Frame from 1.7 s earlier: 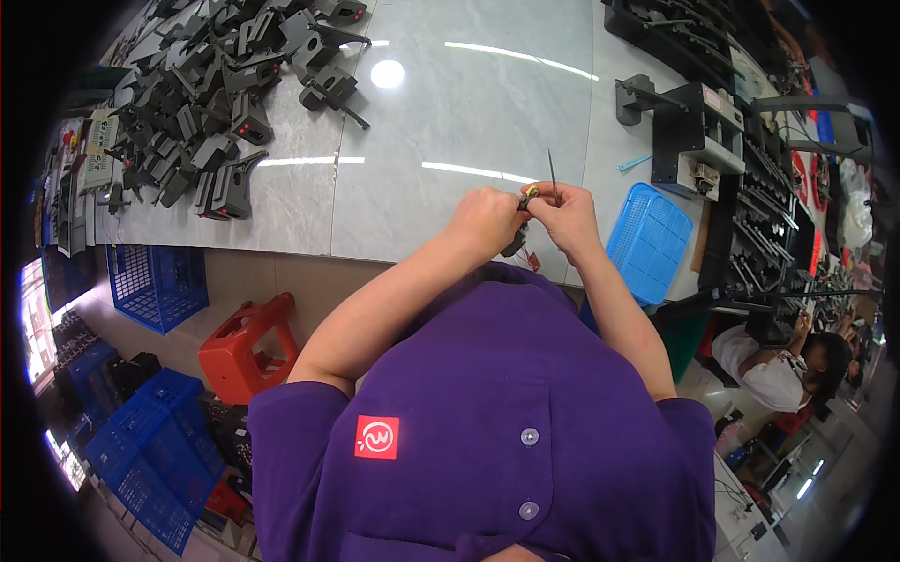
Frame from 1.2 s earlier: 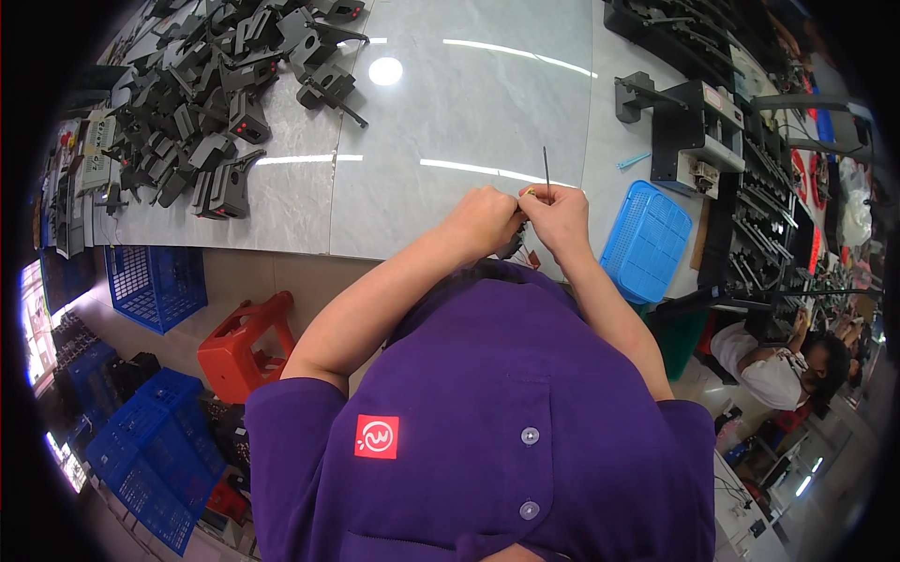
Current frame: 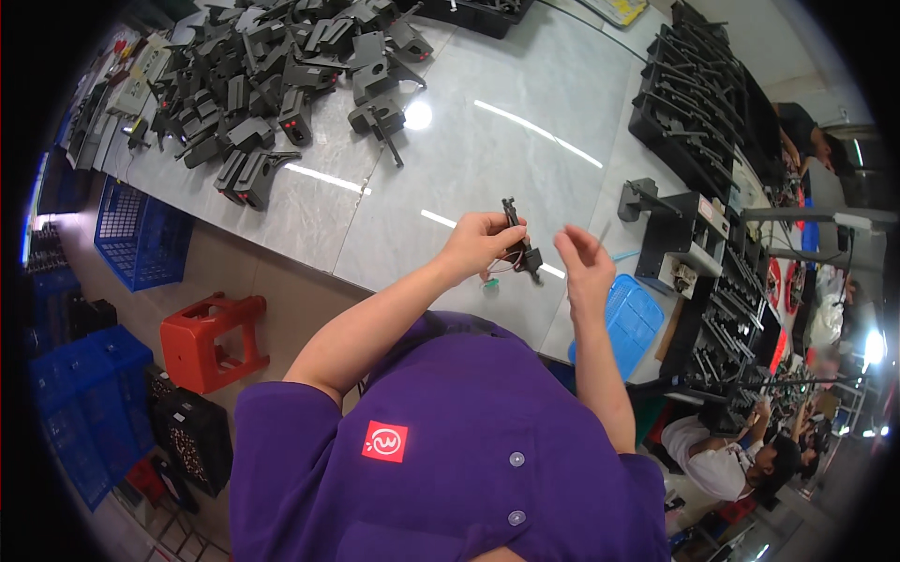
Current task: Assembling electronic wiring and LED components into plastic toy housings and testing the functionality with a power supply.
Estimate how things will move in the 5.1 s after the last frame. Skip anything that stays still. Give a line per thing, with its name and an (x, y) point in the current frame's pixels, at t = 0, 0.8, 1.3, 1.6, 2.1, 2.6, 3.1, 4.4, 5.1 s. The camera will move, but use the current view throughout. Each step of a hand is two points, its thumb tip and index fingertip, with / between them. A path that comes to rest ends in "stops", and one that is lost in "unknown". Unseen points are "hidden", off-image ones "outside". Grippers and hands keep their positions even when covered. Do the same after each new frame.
gray plastic rail housing with wiring: (526, 253) (522, 296) (517, 303) (513, 300) (509, 303) (510, 292) (512, 291) (507, 275) (492, 257)
gray plastic side panel with yellow tip: (513, 232) hidden hidden hidden hidden (503, 284) (504, 285) hidden (483, 268)
metal tweezers: hidden (565, 245) (562, 261) (555, 258) (556, 256) (548, 241) (521, 282) (512, 270) (536, 240)
left hand: (522, 228)/(525, 231) (527, 263)/(529, 256) (525, 275)/(526, 266) (526, 268)/(526, 262) (523, 269)/(522, 267) (515, 273)/(516, 254) (511, 272)/(515, 262) (508, 263)/(506, 253) (483, 242)/(483, 237)
right hand: (557, 240)/(562, 231) (529, 254)/(530, 247) (531, 264)/(529, 260) (532, 258)/(530, 259) (529, 260)/(527, 263) (529, 248)/(529, 242) (526, 292)/(517, 267) (511, 279)/(513, 256) (518, 251)/(524, 234)

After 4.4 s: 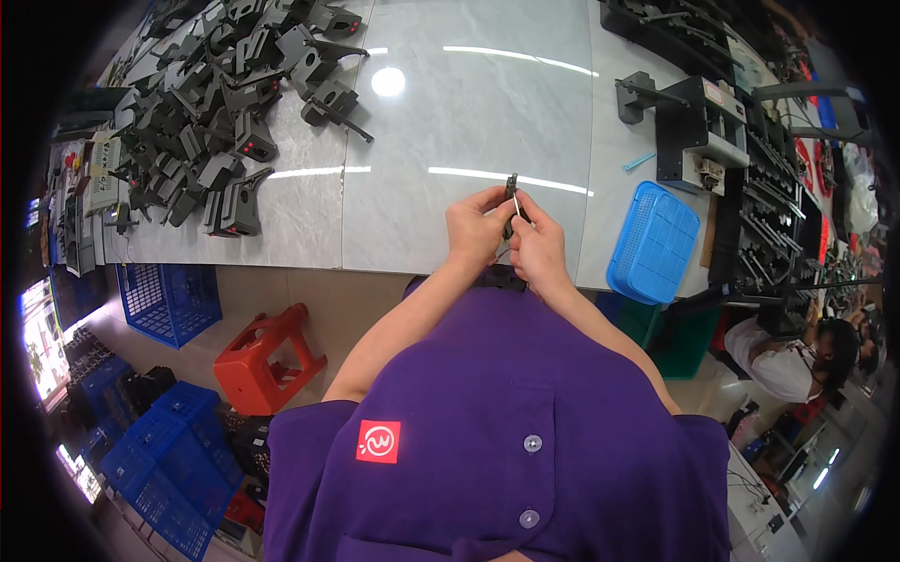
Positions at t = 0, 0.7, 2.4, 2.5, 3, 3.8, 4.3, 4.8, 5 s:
gray plastic rail housing with wiring: (515, 215) (494, 200) (499, 163) (502, 167) (506, 175) (499, 170) (517, 169) (495, 172) (494, 173)
gray plastic side panel with yellow tip: hidden (488, 214) (477, 163) (481, 165) (486, 179) (478, 178) (470, 168) (438, 152) (439, 159)
metal tweezers: (517, 209) (537, 168) (526, 203) (527, 203) (515, 200) (515, 196) (567, 182) (550, 173) (533, 167)
left hand: (512, 202)/(507, 191) (480, 187)/(479, 181) (496, 180)/(499, 156) (499, 184)/(500, 159) (507, 194)/(502, 167) (503, 187)/(491, 165) (484, 176)/(476, 157) (432, 165)/(429, 152) (430, 172)/(422, 156)
right hand: (518, 219)/(516, 193) (521, 186)/(523, 166) (530, 212)/(521, 207) (531, 211)/(521, 207) (519, 206)/(511, 206) (513, 198)/(507, 195) (561, 187)/(562, 178) (539, 190)/(543, 171) (525, 184)/(528, 162)

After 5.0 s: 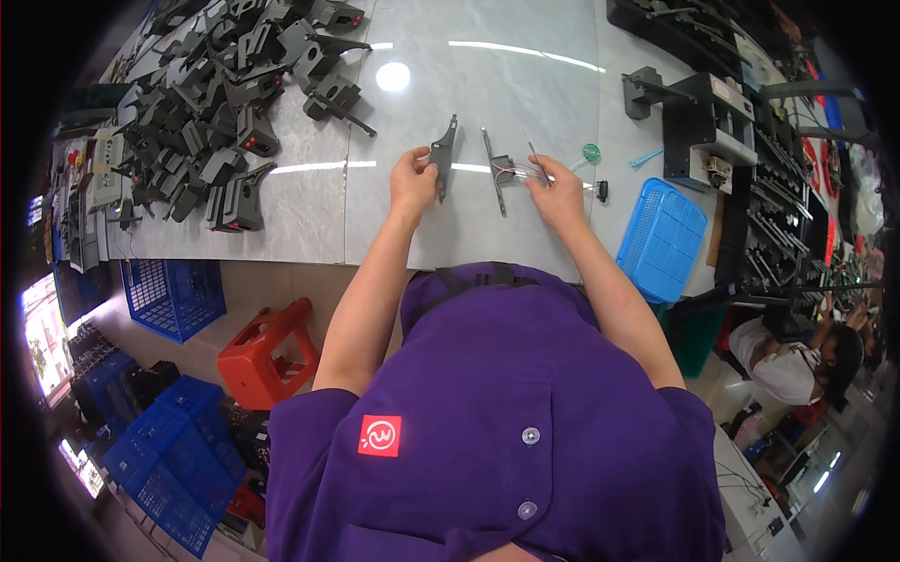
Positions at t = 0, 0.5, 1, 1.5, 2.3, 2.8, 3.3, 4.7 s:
gray plastic rail housing with wiring: (499, 169) (500, 169) (501, 169) (508, 151) (514, 154) (517, 158) (525, 164) (508, 183)
metal tweezers: (539, 163) (544, 167) (545, 164) (554, 162) (564, 160) (570, 163) (554, 170) (535, 169)
left hand: (434, 167)/(427, 151) (442, 165)/(430, 154) (473, 180)/(463, 166) (504, 175)/(513, 174) (504, 178)/(518, 179) (506, 183)/(516, 183) (514, 188)/(520, 185) (509, 170)/(521, 170)
right hand: (531, 180)/(534, 157) (534, 183)/(537, 163) (532, 174)/(535, 163) (537, 160)/(533, 163) (551, 160)/(545, 159) (555, 153)/(548, 158) (533, 161)/(532, 167) (512, 179)/(512, 183)

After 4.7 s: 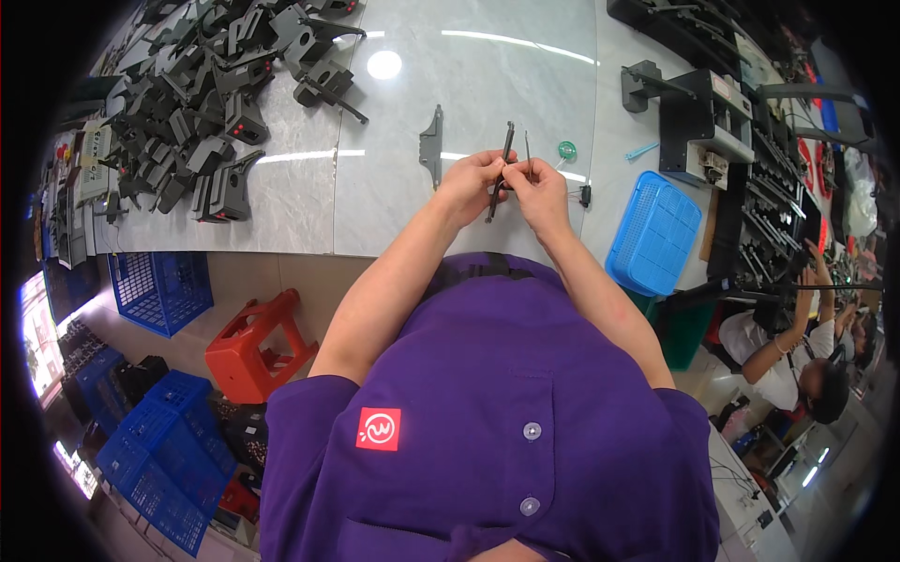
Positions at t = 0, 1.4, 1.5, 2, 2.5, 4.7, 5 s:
gray plastic rail housing with wiring: (502, 173) (510, 142) (518, 140) (540, 118) (535, 146) (514, 170) (515, 168)
metal tweezers: (530, 159) (590, 153) (600, 152) (617, 162) (599, 173) (592, 189) (592, 191)
left hand: (503, 160)/(515, 159) (500, 157)/(511, 140) (487, 153)/(490, 140) (500, 116)/(504, 102) (522, 130)/(523, 117) (521, 190)/(540, 182) (522, 189)/(540, 181)
right hand: (506, 169)/(506, 172) (560, 152)/(555, 151) (570, 150)/(564, 150) (586, 157)/(580, 151) (561, 179)/(561, 169) (568, 201)/(566, 170) (568, 202)/(568, 171)

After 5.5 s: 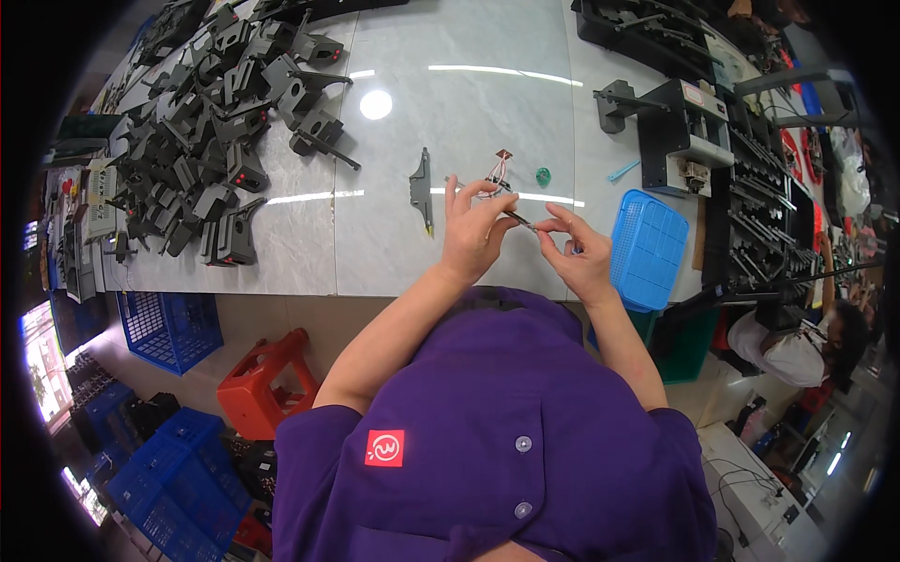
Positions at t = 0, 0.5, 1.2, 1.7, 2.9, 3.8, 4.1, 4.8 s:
gray plastic rail housing with wiring: (499, 201) (499, 201) (490, 188) (490, 189) (505, 185) (502, 184) (504, 185) (490, 184)
metal tweezers: (574, 229) (582, 230) (577, 222) (575, 221) (531, 214) (540, 226) (543, 228) (545, 218)
left hand: (512, 219)/(517, 202) (513, 221)/(510, 195) (503, 196)/(514, 192) (504, 199)/(514, 195) (501, 194)/(525, 192) (507, 197)/(517, 193) stops
right hand: (545, 238)/(550, 204) (538, 231)/(556, 200) (528, 229)/(548, 202) (528, 226)/(551, 198) (540, 220)/(539, 212) (525, 223)/(552, 238) (528, 226)/(554, 242) (530, 220)/(538, 213)

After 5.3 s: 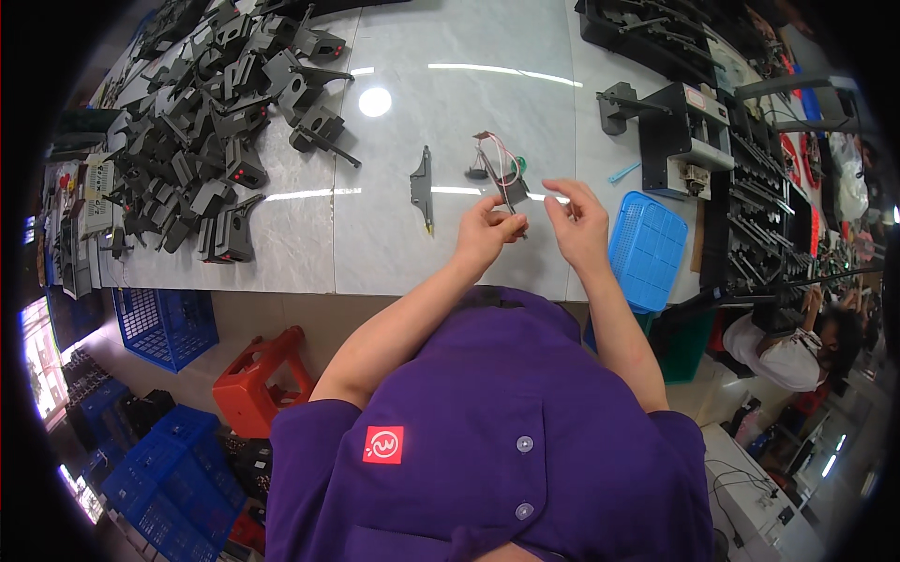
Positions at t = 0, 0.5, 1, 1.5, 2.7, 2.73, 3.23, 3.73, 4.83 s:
gray plastic rail housing with wiring: (512, 194) (514, 200) (500, 201) (498, 204) stops
metal tweezers: (565, 207) (531, 166) (532, 178) (534, 181) (530, 187) (532, 184) (515, 172) (521, 182) (485, 236)
left hand: (522, 216)/(513, 201) (509, 232)/(506, 208) (499, 193)/(506, 183) (497, 191)/(500, 186) (484, 198)/(488, 180) (483, 200)/(488, 183) (485, 200)/(489, 183) (485, 198)/(490, 181) (497, 186)/(512, 181)
right hand: (547, 201)/(550, 185) (520, 174)/(510, 156) (512, 186)/(511, 170) (513, 189)/(517, 174) (518, 184)/(515, 183) (525, 177)/(521, 175) (521, 187)/(513, 184) (524, 192)/(517, 189) (492, 232)/(489, 229)

